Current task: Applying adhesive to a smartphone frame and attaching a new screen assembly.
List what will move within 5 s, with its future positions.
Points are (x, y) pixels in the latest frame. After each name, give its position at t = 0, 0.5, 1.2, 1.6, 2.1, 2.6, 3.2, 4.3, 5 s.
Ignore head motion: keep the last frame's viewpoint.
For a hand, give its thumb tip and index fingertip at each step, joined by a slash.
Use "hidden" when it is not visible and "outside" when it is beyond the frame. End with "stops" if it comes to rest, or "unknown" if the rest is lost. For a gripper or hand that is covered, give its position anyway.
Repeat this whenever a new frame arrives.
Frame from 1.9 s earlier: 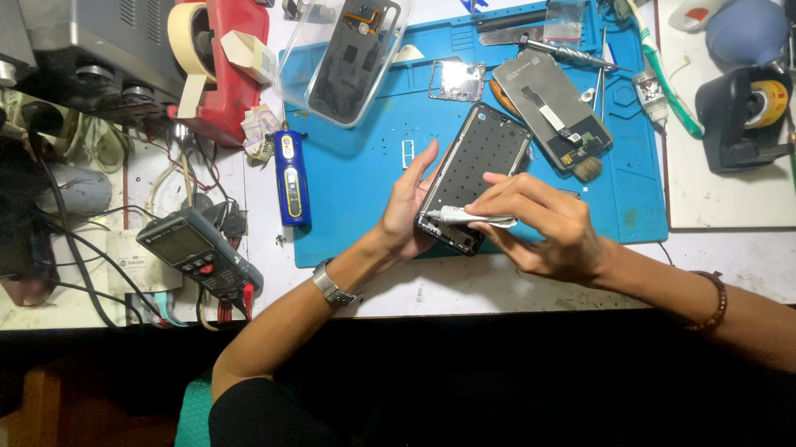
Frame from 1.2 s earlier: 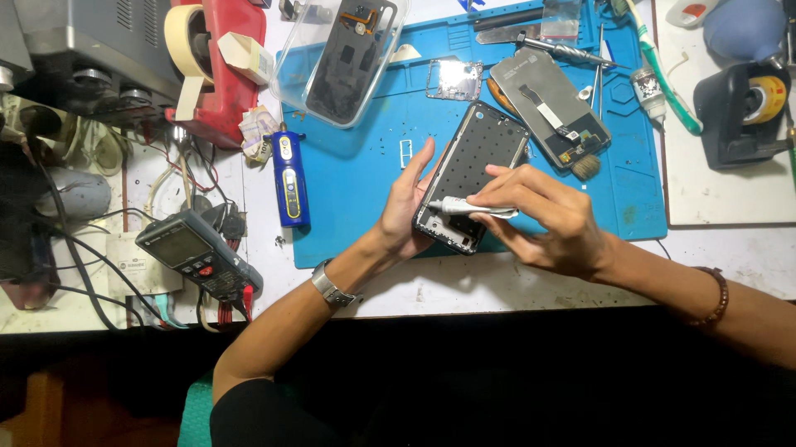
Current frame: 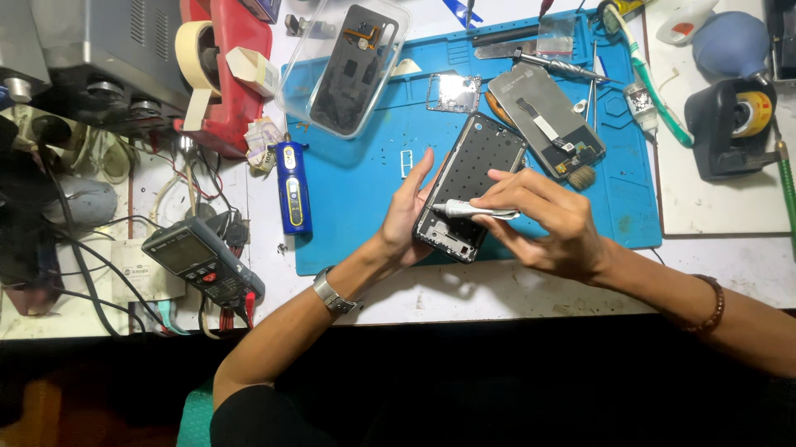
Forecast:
white adhesive tube: (474, 211) (478, 207) (476, 210) (477, 206) (479, 205) (482, 206) (481, 213) (488, 201) (489, 201)
left hand: (430, 161)/(470, 162) (431, 158)/(474, 162) (434, 160)/(472, 158) (433, 156)/(472, 155) (431, 154)/(472, 154) stops
right hand: (476, 215)/(475, 209) (478, 211)/(477, 203) (477, 213)/(474, 207) (479, 208)/(478, 200) (481, 210)/(479, 201) (484, 209)/(481, 203) (483, 218)/(480, 210) (489, 205)/(488, 199) (490, 206)/(489, 200)

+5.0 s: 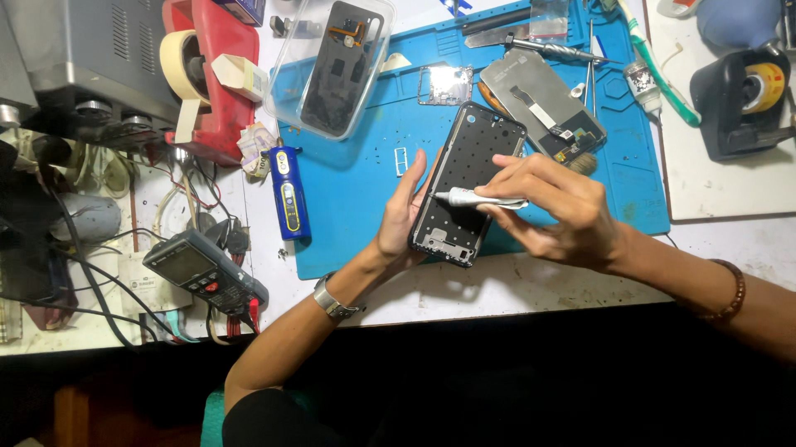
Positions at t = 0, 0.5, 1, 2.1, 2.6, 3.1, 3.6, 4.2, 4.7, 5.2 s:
white adhesive tube: (480, 199) (492, 177) (483, 193) (488, 187) (489, 183) (492, 181) (492, 180) (498, 168) (497, 173) (503, 162)
right hand: (481, 204)/(480, 199) (493, 182)/(493, 171) (482, 196)/(481, 188) (489, 187)/(487, 181) (491, 184)/(490, 176) (491, 184)/(490, 175) (493, 183)/(492, 176) (499, 174)/(499, 162) (497, 179)/(497, 169) (507, 167)/(505, 156)

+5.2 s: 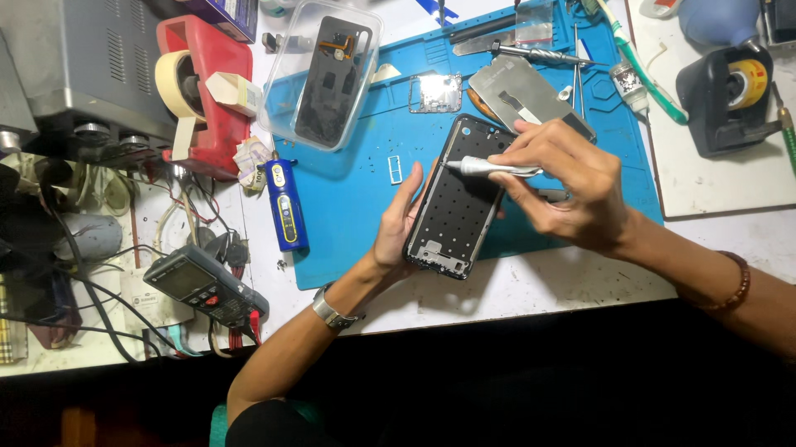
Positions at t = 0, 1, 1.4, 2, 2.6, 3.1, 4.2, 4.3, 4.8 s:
white adhesive tube: (491, 168) (498, 162) (496, 166) (503, 156) (507, 150) (507, 153) (518, 141) stops
left hand: (421, 171)/(466, 151) (428, 170)/(496, 173) (431, 173)/(491, 168) (432, 168)/(497, 166) (435, 166)/(498, 166) (435, 170)/(500, 174) stops
right hand: (496, 172)/(493, 162) (501, 165)/(500, 156) (499, 169)/(498, 158) (504, 159)/(503, 149) (511, 154)/(510, 144) (508, 156)/(507, 146) (520, 144)/(520, 134) (516, 149)/(516, 138) (522, 145)/(521, 135)

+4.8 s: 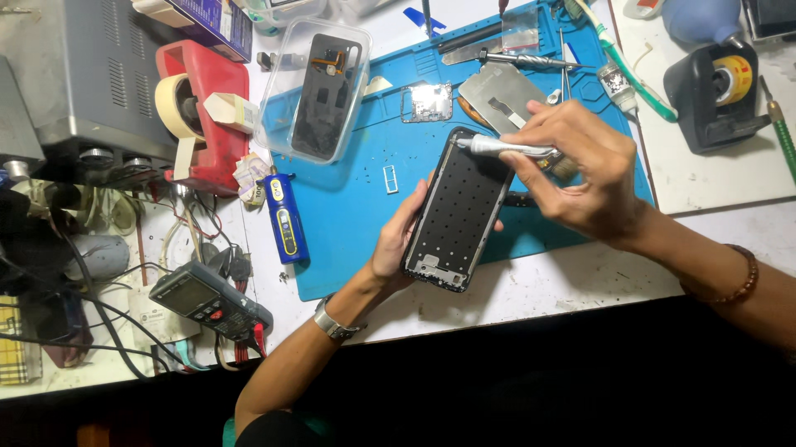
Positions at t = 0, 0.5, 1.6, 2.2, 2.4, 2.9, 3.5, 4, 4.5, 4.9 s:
black smartphone frame: (458, 209) (458, 209) (484, 222) (489, 231) stops
white adhesive tube: (504, 148) (504, 147) (518, 142) (480, 207) stops
left hand: (425, 177)/(494, 179) (424, 174)/(496, 181) (462, 254)/(499, 191) (458, 258)/(480, 208) (460, 256)/(479, 207) (461, 259)/(482, 210) (462, 258)/(483, 211) (460, 259)/(484, 209) (465, 260)/(484, 204) (466, 259)/(486, 202)
right hand: (507, 151)/(506, 142) (507, 149)/(505, 139) (520, 154)/(517, 133) (483, 214)/(481, 195) (483, 215)/(481, 197) (484, 214)/(482, 196) (484, 211)/(482, 193) (484, 210)/(485, 192) (482, 206)/(480, 196) (480, 208)/(478, 199)

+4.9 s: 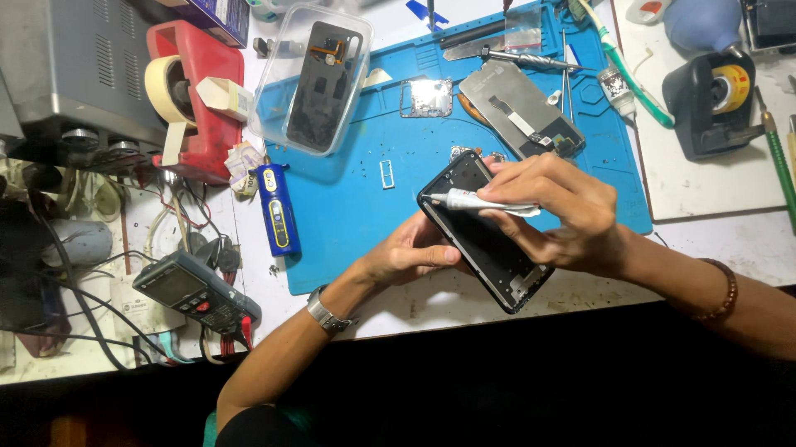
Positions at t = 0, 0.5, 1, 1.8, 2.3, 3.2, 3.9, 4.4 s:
black smartphone frame: (489, 231) (488, 231) (487, 231) (486, 231) (487, 231) (484, 270) (473, 260) (465, 260)
white adhesive tube: (483, 202) (484, 200) (487, 198) (488, 199) (488, 199) (542, 122) (558, 134) (543, 143)
left hand: (461, 257)/(483, 200) (457, 258)/(477, 202) (458, 259)/(478, 206) (459, 258)/(478, 205) (457, 259)/(477, 206) (447, 275)/(513, 204) (427, 261)/(502, 194) (415, 254)/(496, 195)
right hand: (479, 205)/(478, 196) (481, 205)/(482, 196) (484, 206)/(486, 194) (484, 205)/(486, 194) (487, 203)/(488, 195) (538, 131)/(544, 116) (553, 142)/(563, 127) (535, 149)/(549, 131)

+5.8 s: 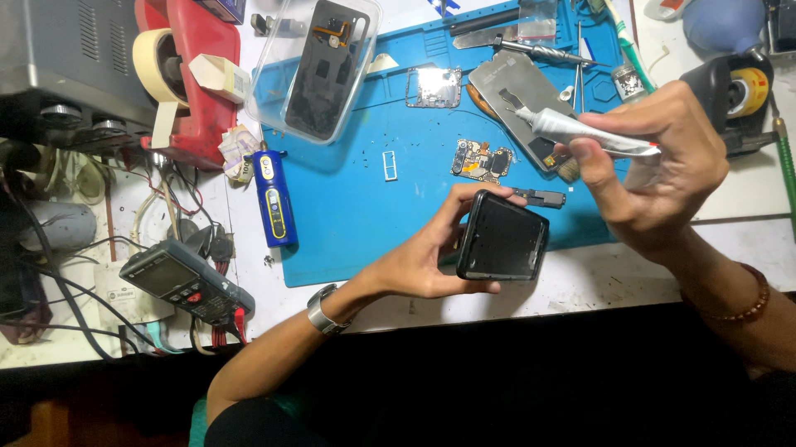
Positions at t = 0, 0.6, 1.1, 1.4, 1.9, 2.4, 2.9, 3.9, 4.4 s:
black smartphone frame: (504, 237) (496, 216) (499, 227) stops
white adhesive tube: (582, 133) (525, 167) (505, 187) (505, 187) (505, 188) (505, 188) (508, 184) stops
left hand: (496, 291)/(506, 195) (475, 262)/(463, 157) (472, 269)/(469, 167) (473, 271)/(470, 166) (475, 271)/(475, 171) (473, 270)/(472, 170) (474, 270)/(470, 174) (474, 270)/(467, 170) (474, 271)/(465, 170)
right hand: (583, 135)/(594, 121) (525, 174)/(533, 152) (508, 190)/(512, 173) (507, 195)/(514, 176) (508, 198)/(514, 179) (508, 197)/(514, 178) (511, 191)/(518, 174) (517, 193)/(524, 174) (513, 198)/(522, 177)

